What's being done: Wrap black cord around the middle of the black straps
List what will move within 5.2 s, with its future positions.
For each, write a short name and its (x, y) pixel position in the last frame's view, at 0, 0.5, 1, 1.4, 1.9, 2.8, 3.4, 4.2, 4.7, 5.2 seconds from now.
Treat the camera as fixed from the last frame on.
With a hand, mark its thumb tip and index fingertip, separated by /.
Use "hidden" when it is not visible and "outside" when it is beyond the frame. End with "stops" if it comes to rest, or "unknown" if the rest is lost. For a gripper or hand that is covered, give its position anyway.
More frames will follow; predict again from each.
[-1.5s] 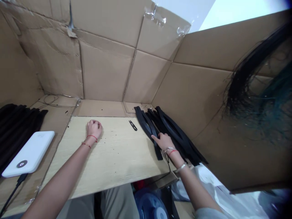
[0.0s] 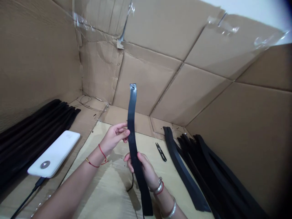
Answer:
curved black strap: (133, 147) (132, 149) (132, 153) (132, 155) (137, 156) (107, 123) (122, 148) (136, 169) (137, 175) (131, 169)
black cord: (133, 181) (135, 189) (145, 194) (145, 192) (133, 195) (169, 199) (171, 175) (169, 179) (162, 182) (159, 183)
left hand: (133, 131)/(131, 127) (132, 130)/(130, 128) (134, 131)/(134, 131) (136, 135)/(131, 131) (133, 133)/(130, 124) (107, 117)/(109, 119) (130, 134)/(130, 127) (150, 156)/(148, 151) (150, 155)/(149, 156) (147, 149)/(143, 147)
right hand: (137, 150)/(125, 160) (138, 148)/(127, 159) (129, 161)/(127, 165) (134, 164)/(121, 165) (147, 151)/(120, 164) (180, 202)/(167, 183) (166, 150)/(174, 147) (162, 149)/(169, 146) (157, 148)/(161, 148) (149, 147)/(144, 147)

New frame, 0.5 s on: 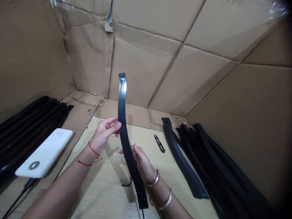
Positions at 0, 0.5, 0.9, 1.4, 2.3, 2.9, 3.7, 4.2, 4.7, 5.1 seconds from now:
curved black strap: (125, 143) (125, 148) (125, 150) (131, 150) (99, 117) (115, 143) (131, 164) (132, 169) (125, 164) (126, 164)
black cord: (130, 183) (140, 189) (139, 188) (127, 191) (164, 195) (168, 168) (166, 173) (158, 175) (156, 176) (157, 173)
left hand: (124, 123)/(124, 121) (127, 124)/(128, 124) (129, 129)/(125, 125) (126, 126)/(123, 117) (98, 111)/(101, 113) (124, 128)/(124, 120) (146, 150)/(144, 143) (146, 148)/(146, 149) (142, 142)/(139, 140) (138, 136)/(140, 144)
right hand: (134, 142)/(122, 153) (123, 156)/(121, 160) (127, 159)/(114, 160) (142, 144)/(114, 160) (176, 197)/(162, 178) (163, 142)/(171, 138) (158, 141)/(165, 138) (153, 140)/(157, 140) (144, 140)/(140, 140) (145, 142)/(143, 146)

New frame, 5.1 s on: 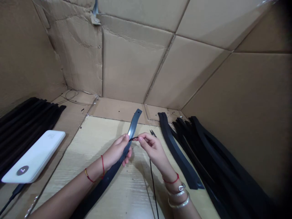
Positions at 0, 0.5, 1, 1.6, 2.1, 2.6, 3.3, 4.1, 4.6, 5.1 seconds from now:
curved black strap: (120, 161) (122, 162) (123, 164) (123, 165) (119, 166) (123, 168) outside outside outside outside
black cord: (151, 168) (149, 173) (152, 174) (151, 174) (148, 167) (147, 167) (150, 200) (125, 199) (121, 202) outside
left hand: (131, 132)/(134, 140) (133, 133)/(136, 145) (136, 139)/(136, 146) (139, 143)/(138, 145) (135, 142)/(138, 132) (139, 148)/(145, 136) outside (119, 189)/(111, 188) (116, 189)/(110, 185) (122, 216)/(134, 204)
right hand: (138, 137)/(137, 141) (132, 142)/(134, 152) (133, 141)/(136, 149) (134, 141)/(138, 149) (138, 141)/(140, 146) (136, 148)/(139, 147) (140, 185)/(139, 185) (133, 210)/outside outside (127, 204)/(125, 191)

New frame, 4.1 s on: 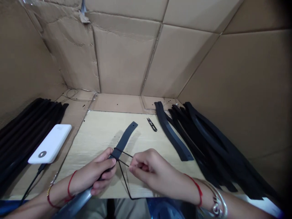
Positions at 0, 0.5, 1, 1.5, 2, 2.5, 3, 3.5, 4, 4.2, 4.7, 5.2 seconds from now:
curved black strap: (99, 178) (100, 177) (112, 184) (132, 203) (151, 211) (145, 216) (137, 211) (132, 208) outside outside outside (109, 206)
black cord: (124, 163) (121, 165) (134, 178) (151, 147) (157, 148) (159, 145) (144, 168) (128, 195) (120, 185) (118, 196) (120, 192) (135, 180)
left hand: (119, 158)/(114, 159) (116, 156)/(112, 156) (121, 169)/(130, 163) (138, 196)/(147, 170) outside/(151, 209) outside unknown
right hand: (130, 168)/(134, 179) (126, 176)/(126, 187) (125, 166)/(126, 161) (130, 162)/(131, 137) (137, 174)/(142, 163) (144, 170)/(138, 153) (168, 124)/(162, 123) (130, 199)/(127, 199) (122, 188)/(122, 195) (121, 184)/(121, 195) (122, 192)/(126, 209) (136, 207)/(129, 218)

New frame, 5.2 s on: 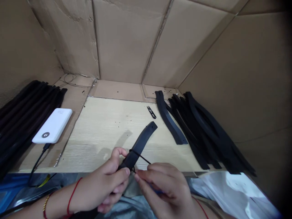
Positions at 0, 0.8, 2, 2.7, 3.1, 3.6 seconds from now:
curved black strap: (115, 176) (118, 174) (125, 175) (123, 176) (125, 181) (103, 163)
black cord: (138, 156) (131, 166) (132, 162) (133, 171) (157, 142) (153, 169)
left hand: (133, 166)/(130, 160) (124, 165)/(131, 154) (126, 165)/(145, 159) (124, 161)/(141, 159) (131, 176)/(143, 172) (102, 146)/(123, 140)
right hand: (140, 175)/(134, 183) (133, 172)/(136, 187) (133, 166)/(130, 179) (130, 168)/(126, 174) (156, 159)/(159, 141) (214, 150)/(211, 161)

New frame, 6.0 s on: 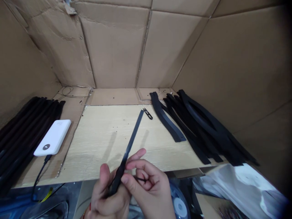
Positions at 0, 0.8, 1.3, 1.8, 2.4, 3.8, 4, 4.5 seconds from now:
curved black strap: (117, 179) (121, 170) (119, 171) (120, 170) (126, 170) (121, 170) stops
black cord: (137, 178) (126, 157) (126, 158) (127, 157) (132, 164) (127, 156) (125, 158) (125, 158)
right hand: (122, 172)/(123, 171) (126, 155)/(123, 164) (126, 158)/(127, 162) (128, 159)/(127, 162) (134, 163)/(133, 160) (130, 156)/(128, 161) (128, 157)/(128, 162) (129, 159)/(129, 162)

